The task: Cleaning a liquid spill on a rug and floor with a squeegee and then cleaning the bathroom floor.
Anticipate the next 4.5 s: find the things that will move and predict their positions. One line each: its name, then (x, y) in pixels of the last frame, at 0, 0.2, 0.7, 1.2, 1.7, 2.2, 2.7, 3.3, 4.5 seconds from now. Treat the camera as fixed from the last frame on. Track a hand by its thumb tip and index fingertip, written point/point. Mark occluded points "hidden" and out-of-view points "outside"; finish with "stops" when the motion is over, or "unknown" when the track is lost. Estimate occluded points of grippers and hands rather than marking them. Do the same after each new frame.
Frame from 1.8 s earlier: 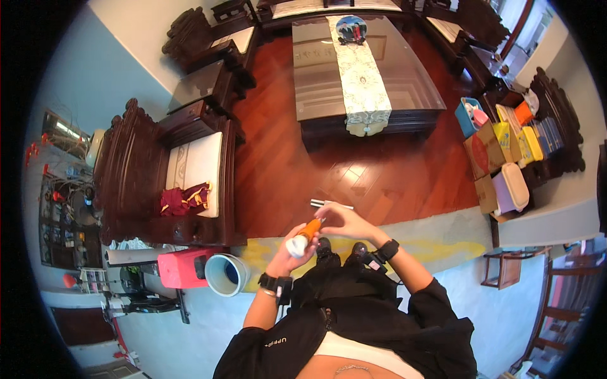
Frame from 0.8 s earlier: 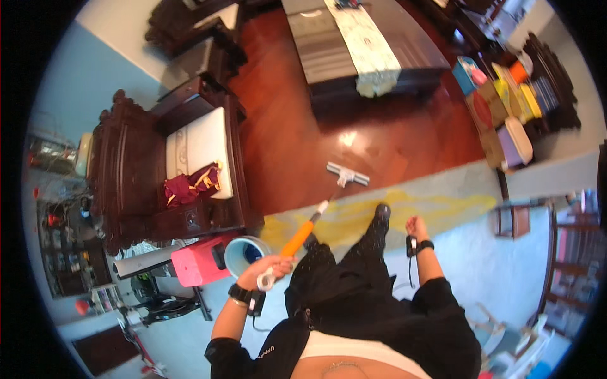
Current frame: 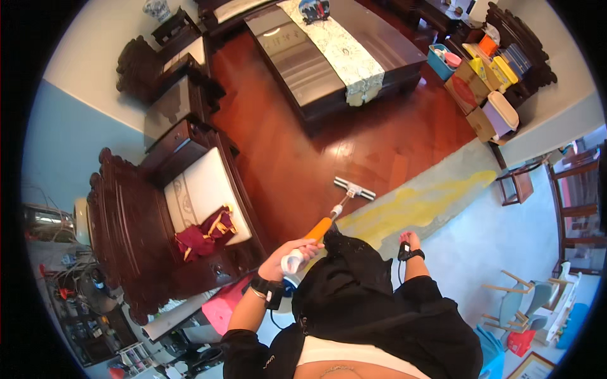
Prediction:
sponge mop with orange grip: (337, 210) (339, 197) (348, 187) (337, 188) (340, 186) (340, 176) (326, 179) (304, 194) (283, 208)
left hand: (310, 241)/(322, 246) (318, 214)/(328, 220) (344, 188)/(348, 191) (335, 180)/(342, 182) (340, 183)/(342, 188) (298, 205)/(308, 199) (276, 200)/(275, 204) (234, 223)/(242, 227) (225, 258)/(225, 260)
right hand: (410, 232)/(407, 234) (378, 205)/(377, 209) (371, 184)/(366, 188) (335, 195)/(337, 181) (340, 184)/(341, 180) (329, 181)/(324, 182) (338, 192)/(338, 189) (334, 201)/(333, 196) (337, 208)/(335, 208)

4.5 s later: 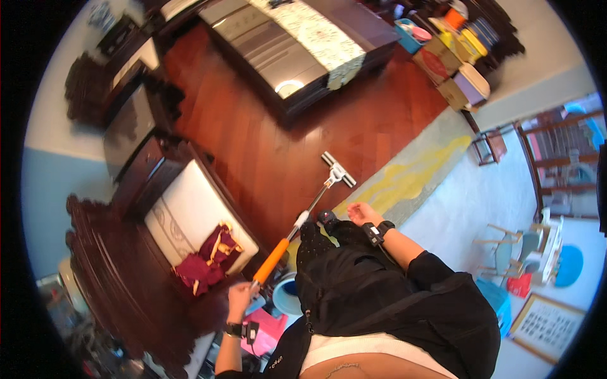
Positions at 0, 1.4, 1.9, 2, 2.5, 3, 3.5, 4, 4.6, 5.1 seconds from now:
sponge mop with orange grip: (302, 219) (402, 133) (436, 106) (434, 109) (422, 119) (391, 150) (374, 174) (353, 190) (311, 221) (322, 214)
left hand: (257, 289)/(257, 290) (392, 163)/(387, 165) (426, 132)/(425, 133) (422, 133)/(423, 135) (406, 147)/(408, 153) (360, 191)/(361, 197) (330, 225)/(332, 232) (299, 243)/(303, 251) (231, 281)/(240, 285) (249, 265)/(259, 267)
right hand: (352, 204)/(350, 205) (370, 144)/(368, 147) (410, 123)/(415, 124) (408, 126)/(411, 128) (389, 141)/(393, 144) (353, 176)/(358, 177) (330, 201)/(332, 206) (309, 217)/(308, 228) (340, 206)/(336, 209) (381, 206)/(375, 209)

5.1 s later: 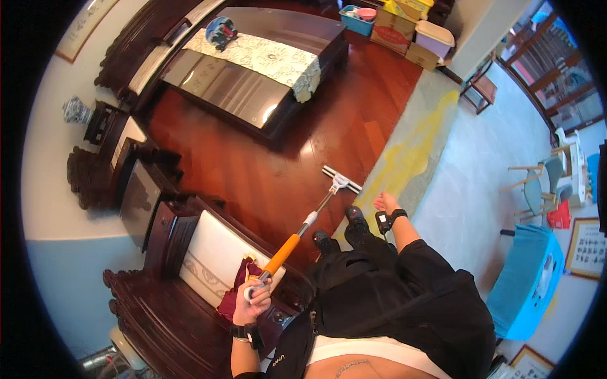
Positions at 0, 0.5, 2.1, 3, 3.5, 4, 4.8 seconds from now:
sponge mop with orange grip: (310, 219) (301, 235) (325, 200) (305, 235) (343, 194) (377, 105) (366, 162)
left hand: (258, 283)/(268, 283) (281, 288)/(289, 289) (331, 261)/(328, 270) (262, 306)/(260, 305) (309, 256)/(307, 257) (274, 113)/(278, 119) (289, 121)/(290, 126)
right hand: (381, 191)/(377, 196) (315, 201)/(315, 206) (348, 299)/(352, 287) (250, 309)/(253, 312) (297, 260)/(301, 263) (358, 150)/(361, 154) (335, 230)/(338, 234)

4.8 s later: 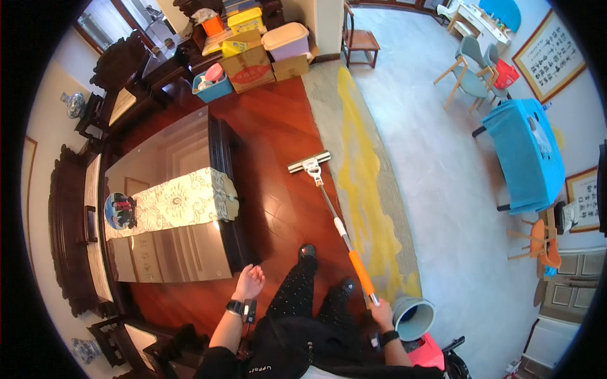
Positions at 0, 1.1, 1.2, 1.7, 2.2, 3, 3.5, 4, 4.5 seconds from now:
sponge mop with orange grip: (340, 226) (308, 142) (305, 143) (317, 228) (327, 300) (317, 286) (320, 283) (318, 285) (315, 286)
left hand: (252, 266)/(257, 269) (220, 293)/(226, 295) (217, 292)/(221, 294) (248, 271)/(251, 274) (307, 296)/(308, 300) (338, 310)/(337, 311) (335, 295)/(335, 295) stops
right hand: (370, 302)/(373, 301) (321, 202)/(326, 201) (318, 201)/(322, 200) (339, 302)/(344, 297) (338, 368)/(343, 362) (328, 365)/(338, 359) (334, 353)/(338, 349) (332, 346)/(337, 334) (329, 351)/(335, 338)

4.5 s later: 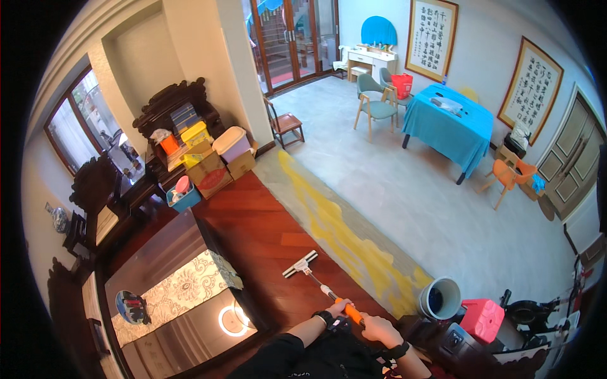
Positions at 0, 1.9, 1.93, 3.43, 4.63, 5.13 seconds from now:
sponge mop with orange grip: (325, 290) (259, 275) (257, 275) (201, 229) (217, 254) (231, 272)
left hand: (350, 299)/(352, 304) (251, 282)/(253, 286) (248, 280)/(250, 285) (208, 251)/(210, 253) (234, 284)/(235, 289) (254, 303)/(255, 308)
right hand: (366, 329)/(364, 316) (272, 278)/(272, 281) (270, 277)/(271, 279) (212, 249)/(216, 251) (312, 265)/(312, 267) (344, 272)/(342, 275)

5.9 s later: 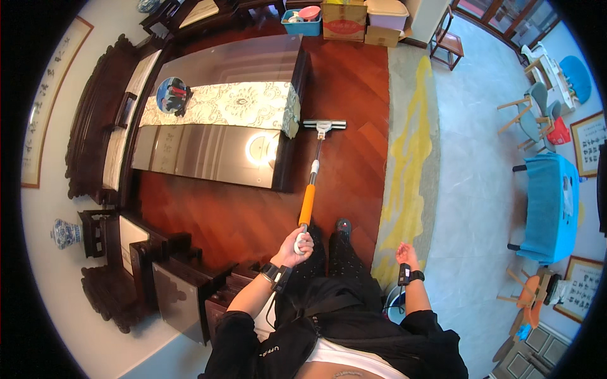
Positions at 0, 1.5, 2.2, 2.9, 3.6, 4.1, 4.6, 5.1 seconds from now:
sponge mop with orange grip: (315, 168) (282, 221) (291, 210) stops
left hand: (302, 227)/(303, 235) (273, 272)/(271, 277) (276, 254)/(273, 257) (281, 256)/(275, 261) (282, 255)/(277, 260) (283, 255)/(277, 260) stops
right hand: (405, 242)/(402, 242) (354, 219)/(351, 219) (283, 222)/(283, 224) (283, 225)/(284, 226) stops

